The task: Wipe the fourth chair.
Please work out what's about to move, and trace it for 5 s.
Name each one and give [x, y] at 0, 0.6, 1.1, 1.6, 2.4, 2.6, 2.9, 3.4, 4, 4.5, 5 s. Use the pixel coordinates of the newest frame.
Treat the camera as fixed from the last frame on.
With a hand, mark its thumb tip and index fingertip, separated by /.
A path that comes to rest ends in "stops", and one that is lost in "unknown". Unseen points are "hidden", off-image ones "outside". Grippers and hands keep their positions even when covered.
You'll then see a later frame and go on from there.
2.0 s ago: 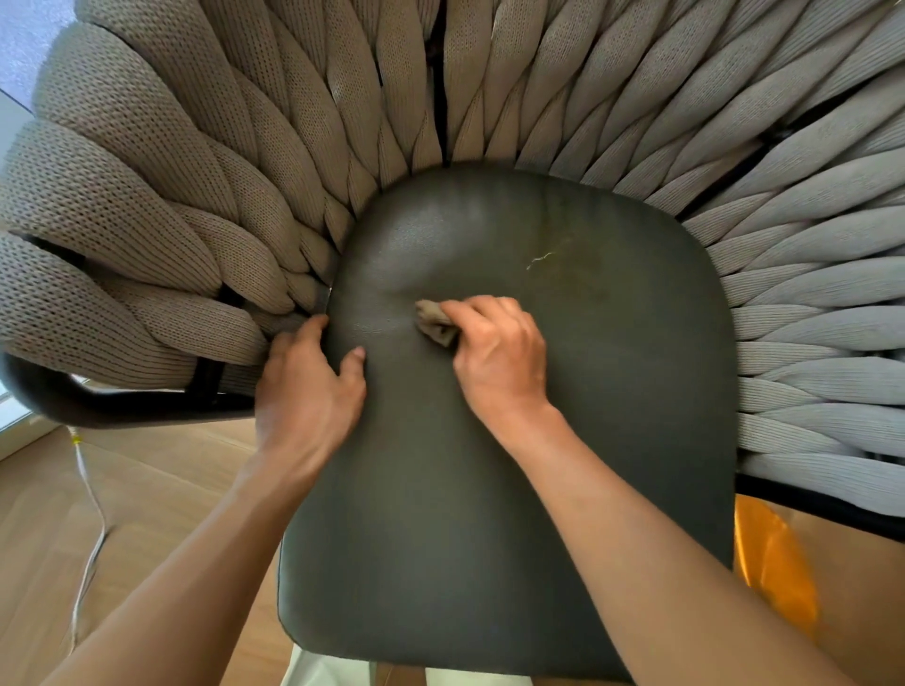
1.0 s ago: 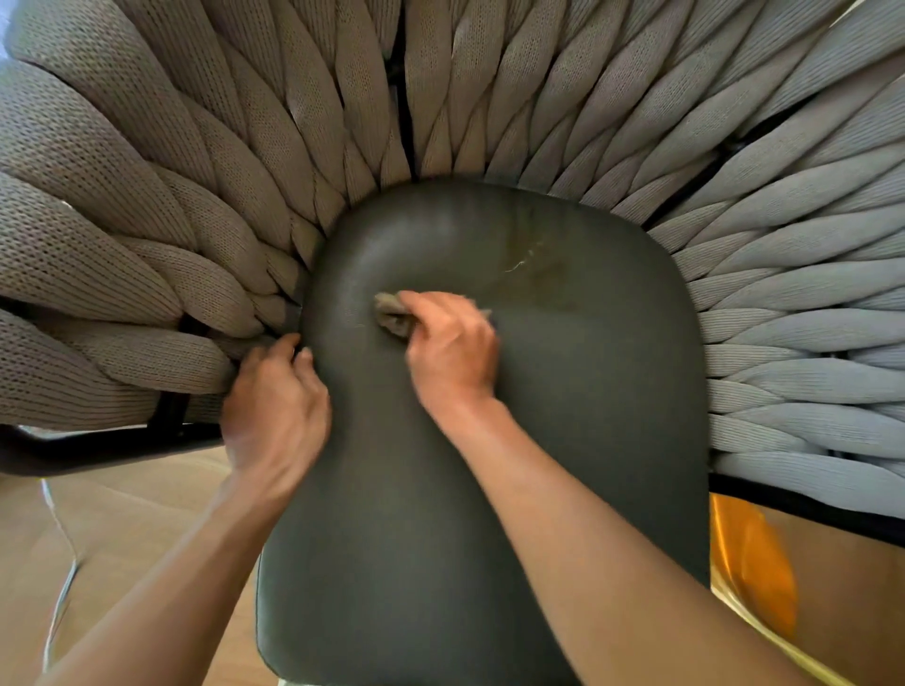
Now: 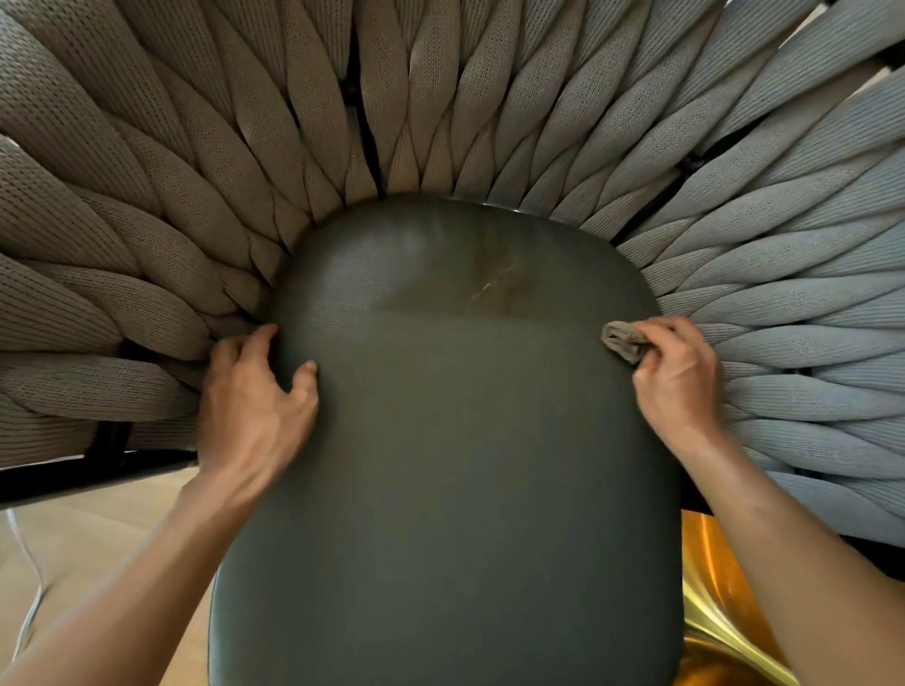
gray-brown cloth: [624, 341] [368, 318] [337, 306] [603, 319] [274, 268] [287, 276] [424, 284] [618, 287] [355, 256] [399, 247] [590, 256]
left hand: [308, 362]/[269, 323] [287, 338]/[270, 319] [304, 349]/[275, 322] [308, 339]/[281, 301] [282, 321]/[272, 301] [285, 322]/[275, 315] [322, 328]/[290, 298] [309, 323]/[294, 293] [280, 305]/[264, 282] [318, 323]/[288, 300] [334, 336]/[290, 303]
right hand: [658, 350]/[636, 326] [397, 320]/[378, 296] [369, 308]/[353, 293] [637, 328]/[616, 302] [311, 275]/[293, 251] [325, 278]/[305, 264] [456, 285]/[432, 266] [653, 300]/[637, 271] [381, 268]/[365, 242] [428, 252]/[409, 239] [621, 272]/[608, 243]

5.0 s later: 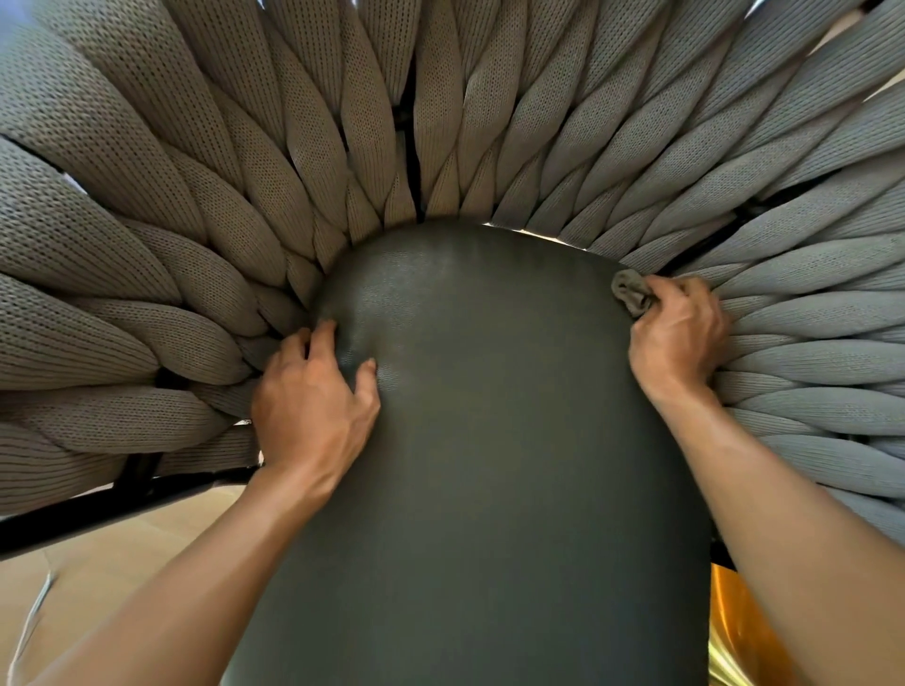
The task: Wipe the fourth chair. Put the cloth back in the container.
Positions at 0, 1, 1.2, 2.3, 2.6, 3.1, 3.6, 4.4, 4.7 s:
gray-brown cloth: [632, 291] [459, 237] [548, 253] outside hidden hidden hidden hidden hidden
left hand: [367, 361]/[325, 324] [387, 364]/[334, 322] [407, 377]/[341, 316] [457, 581]/[428, 508] outside unknown
right hand: [664, 312]/[651, 280] [492, 254]/[476, 237] [576, 270]/[560, 244] [604, 551]/[600, 535] outside unknown

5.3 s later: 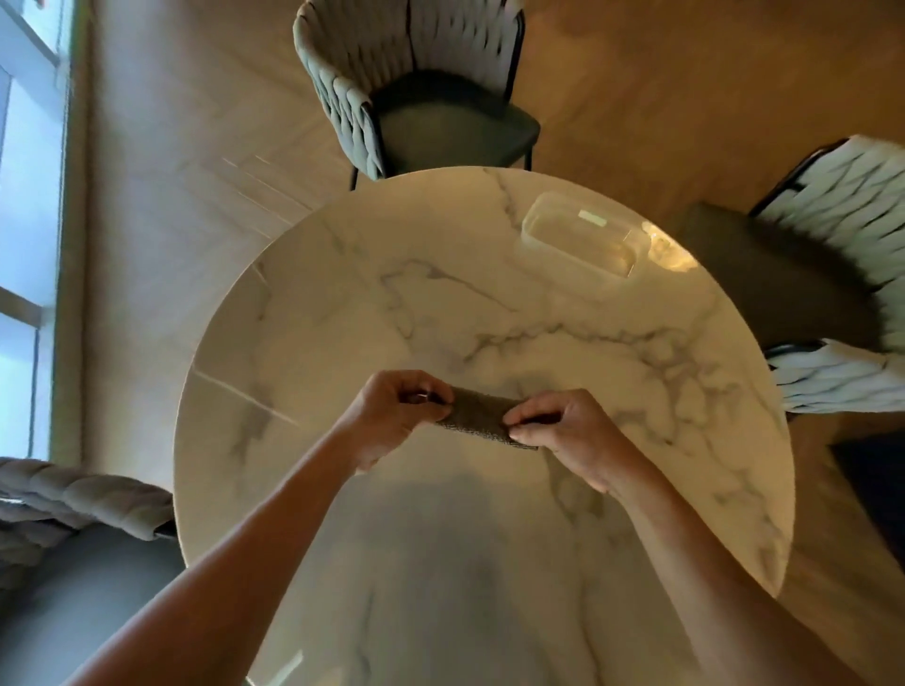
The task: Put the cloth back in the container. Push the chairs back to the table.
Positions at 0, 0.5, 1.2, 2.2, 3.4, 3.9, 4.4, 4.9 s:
gray-brown cloth: [481, 416] [570, 258] [577, 241] stops
left hand: [443, 416]/[451, 403] [530, 247]/[558, 234] [554, 219]/[565, 216] outside/[504, 667] outside outside outside outside
right hand: [509, 436]/[504, 425] [593, 271]/[587, 258] [605, 244]/[598, 235] outside outside outside outside unknown

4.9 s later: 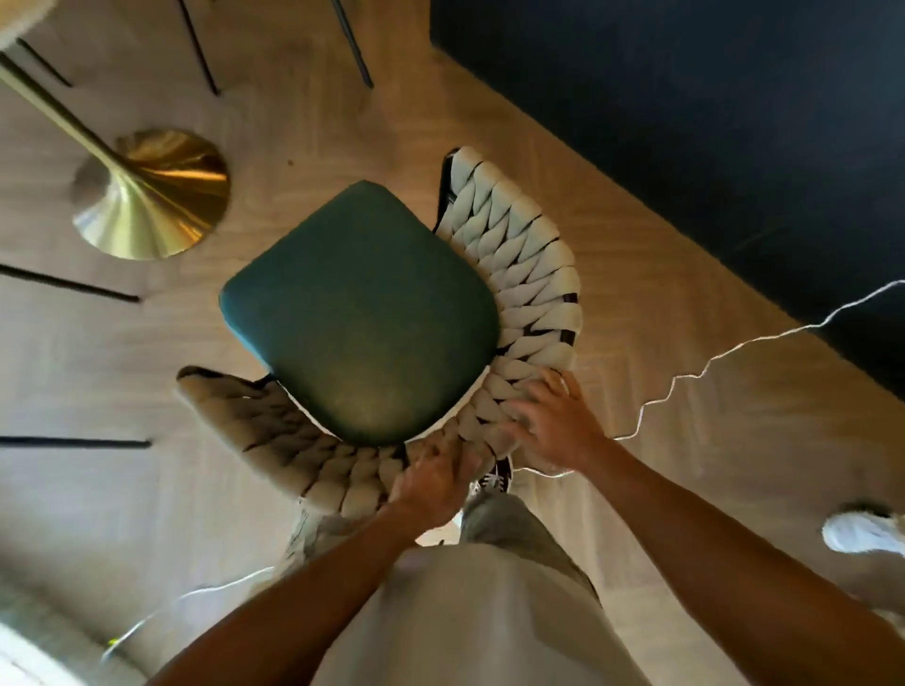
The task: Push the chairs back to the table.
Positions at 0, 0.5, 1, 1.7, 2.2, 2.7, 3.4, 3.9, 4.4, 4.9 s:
woven chair with green seat: [385, 339] [388, 336] [354, 320] [269, 270] [219, 236] [189, 210] [172, 212] [154, 232] stops
left hand: [463, 452]/[446, 436] [501, 458]/[460, 482] [459, 413]/[422, 438] [317, 321]/[288, 345] [223, 267]/[203, 288] [157, 216]/[143, 240] [168, 203]/[142, 208] [305, 7]/[294, 19] outside outside
right hand: [503, 425]/[506, 412] [519, 437]/[512, 405] [473, 387]/[474, 368] [333, 303]/[340, 285] [242, 245]/[258, 233] [182, 202]/[199, 190] [167, 147]/[179, 143] outside/[360, 1] outside outside

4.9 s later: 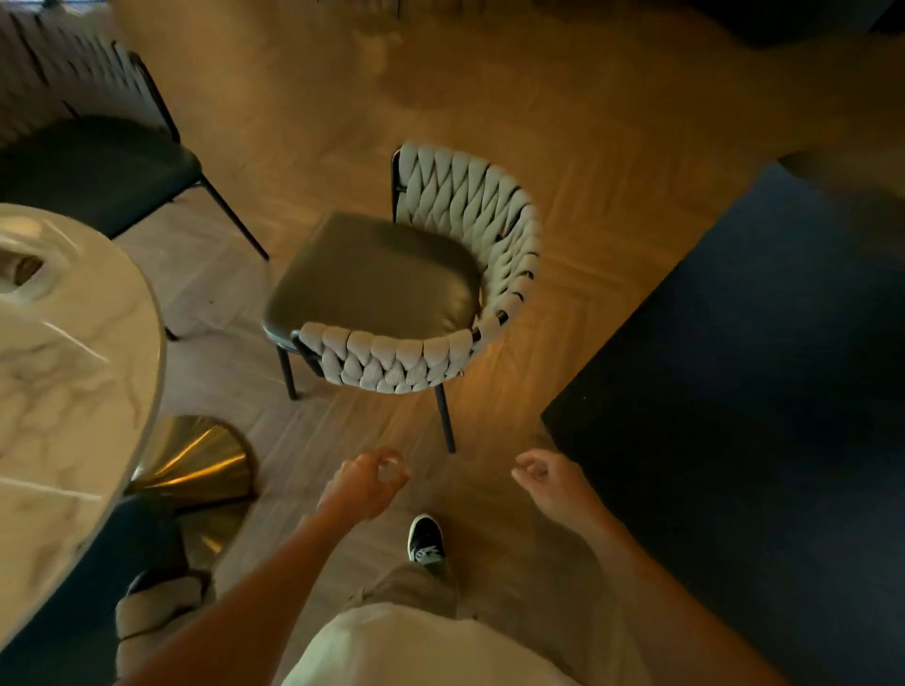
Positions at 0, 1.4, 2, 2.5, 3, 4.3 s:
woven chair with olive-gray seat: [399, 280] [368, 296] [370, 293] [377, 284] [332, 313] [38, 46]
left hand: [410, 470]/[400, 460] [484, 312]/[443, 331] [463, 262]/[449, 286] [488, 211]/[471, 257] [442, 239]/[432, 285] [341, 178]/[335, 203]
right hand: [513, 468]/[514, 457] [486, 267]/[493, 264] [481, 217]/[456, 217] [481, 200]/[453, 213] [434, 213]/[410, 233] [343, 143]/[330, 149]

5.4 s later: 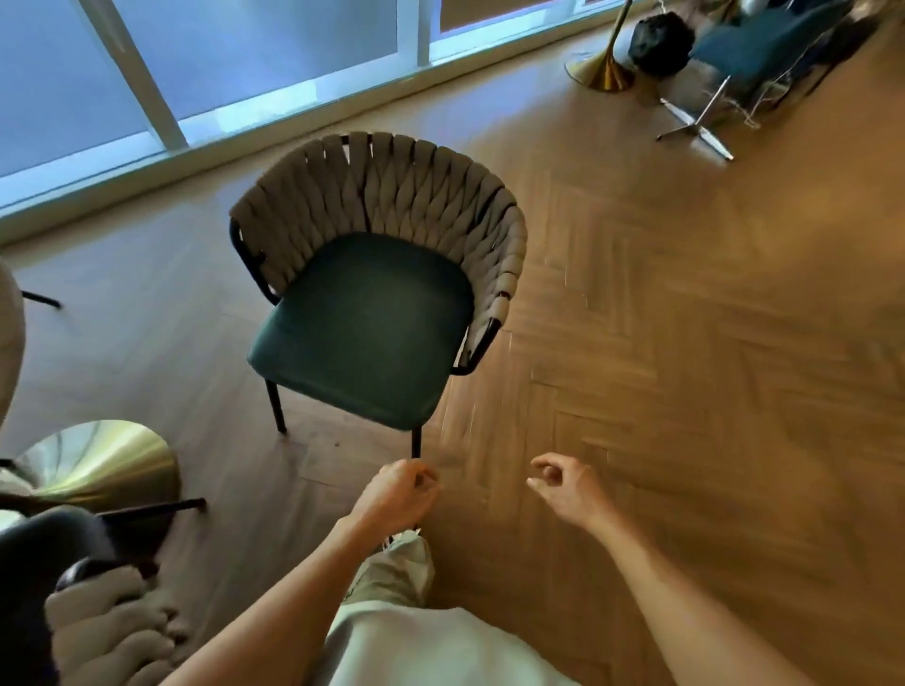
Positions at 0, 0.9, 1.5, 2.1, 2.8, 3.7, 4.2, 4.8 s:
woven chair with dark green seat: [375, 300] [377, 313] [363, 310] [325, 311] [335, 320] [275, 327] [210, 350] [197, 363]
left hand: [442, 481]/[443, 477] [514, 297]/[495, 264] [477, 334]/[466, 282] [438, 329]/[408, 318] [463, 199]/[446, 246] [392, 225]/[375, 266] [312, 233]/[304, 282] [298, 233]/[290, 288]
right hand: [527, 484]/[530, 469] [534, 244]/[505, 232] [500, 270]/[483, 256] [462, 287]/[434, 286] [445, 188]/[423, 193] [378, 191]/[363, 216] [299, 212]/[282, 227] [285, 213]/[265, 223]

